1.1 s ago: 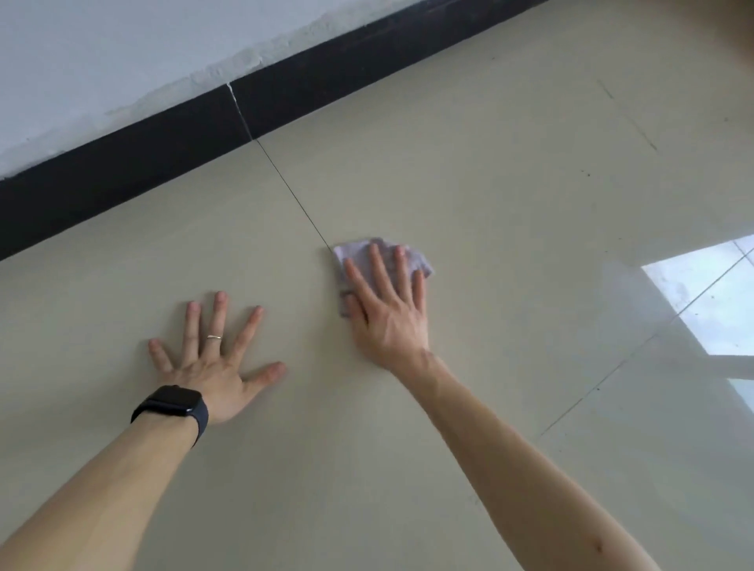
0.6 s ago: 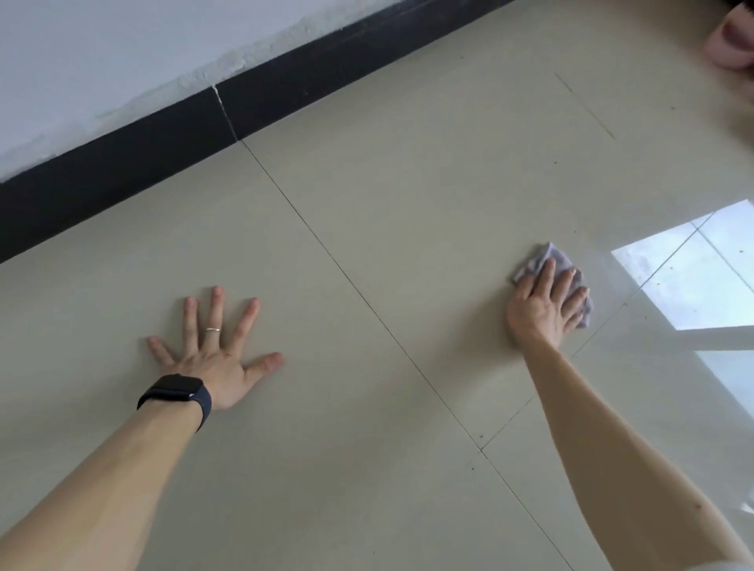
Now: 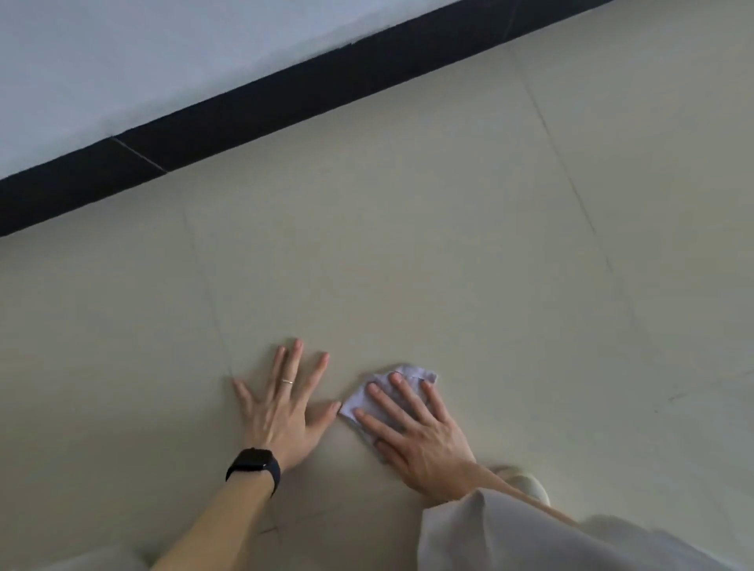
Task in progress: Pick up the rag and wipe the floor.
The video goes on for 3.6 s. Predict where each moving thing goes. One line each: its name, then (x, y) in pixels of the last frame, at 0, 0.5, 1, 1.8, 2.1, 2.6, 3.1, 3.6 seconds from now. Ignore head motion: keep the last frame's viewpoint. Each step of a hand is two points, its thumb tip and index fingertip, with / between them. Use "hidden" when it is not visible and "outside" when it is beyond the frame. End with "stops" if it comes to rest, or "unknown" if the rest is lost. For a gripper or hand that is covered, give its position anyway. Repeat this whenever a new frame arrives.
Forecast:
small light purple rag: (388, 400) (392, 403) (275, 467) hidden hidden hidden hidden hidden
left hand: (337, 402)/(324, 360) (330, 405)/(315, 357) (192, 436)/(222, 391) unknown
right hand: (385, 443)/(368, 406) (386, 441)/(366, 406) (264, 468)/(276, 463) unknown

